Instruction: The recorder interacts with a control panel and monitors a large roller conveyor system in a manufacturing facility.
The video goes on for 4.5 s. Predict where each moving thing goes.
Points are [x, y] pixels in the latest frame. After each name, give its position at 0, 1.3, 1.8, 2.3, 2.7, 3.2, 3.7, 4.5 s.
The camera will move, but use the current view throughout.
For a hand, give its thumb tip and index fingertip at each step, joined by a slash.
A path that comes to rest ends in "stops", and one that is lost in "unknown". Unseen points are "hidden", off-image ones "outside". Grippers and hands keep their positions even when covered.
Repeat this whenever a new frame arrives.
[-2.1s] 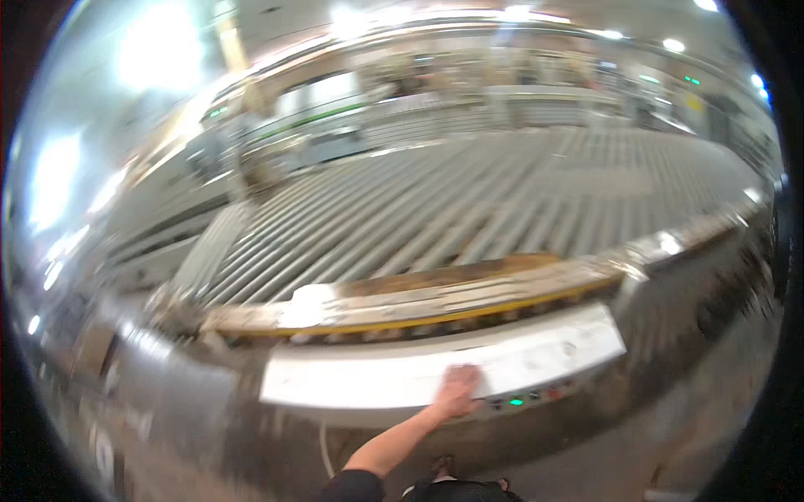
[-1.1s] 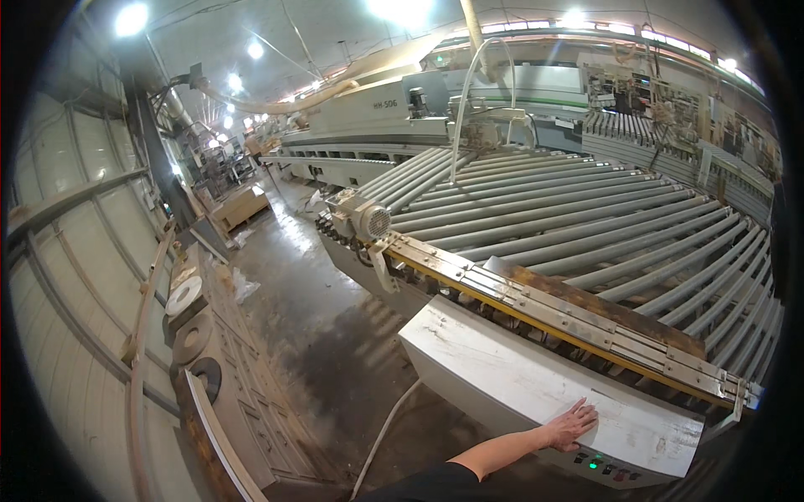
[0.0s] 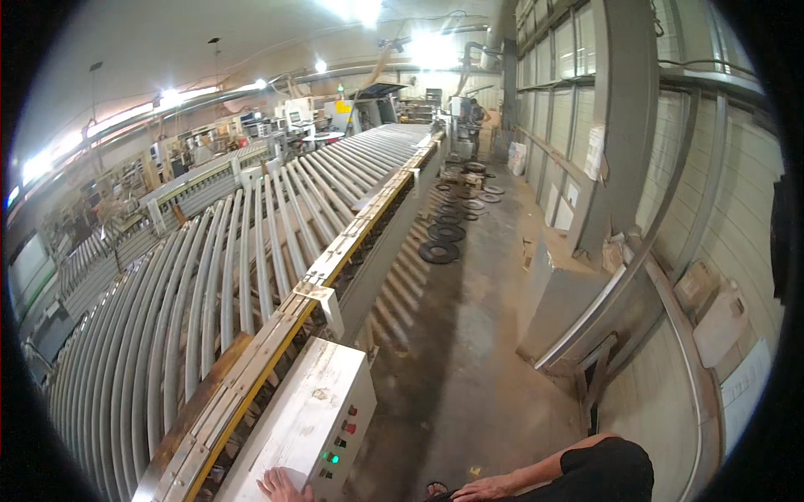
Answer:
right hand: [469, 501]/outside outside outside outside outside stops

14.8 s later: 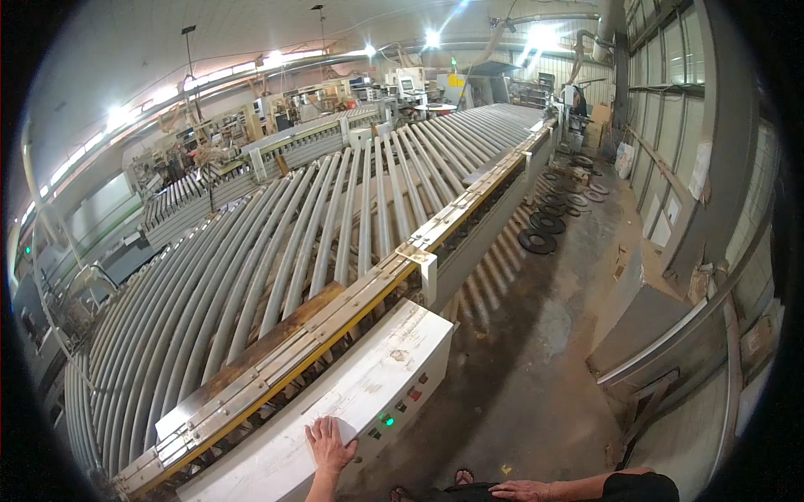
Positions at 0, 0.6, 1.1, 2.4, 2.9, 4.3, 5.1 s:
right hand: [500, 496]/[491, 493] [501, 495]/[491, 493] [502, 497]/[491, 493] [505, 499]/[486, 496] outside/[488, 494] outside/[490, 496] [509, 501]/[488, 496]

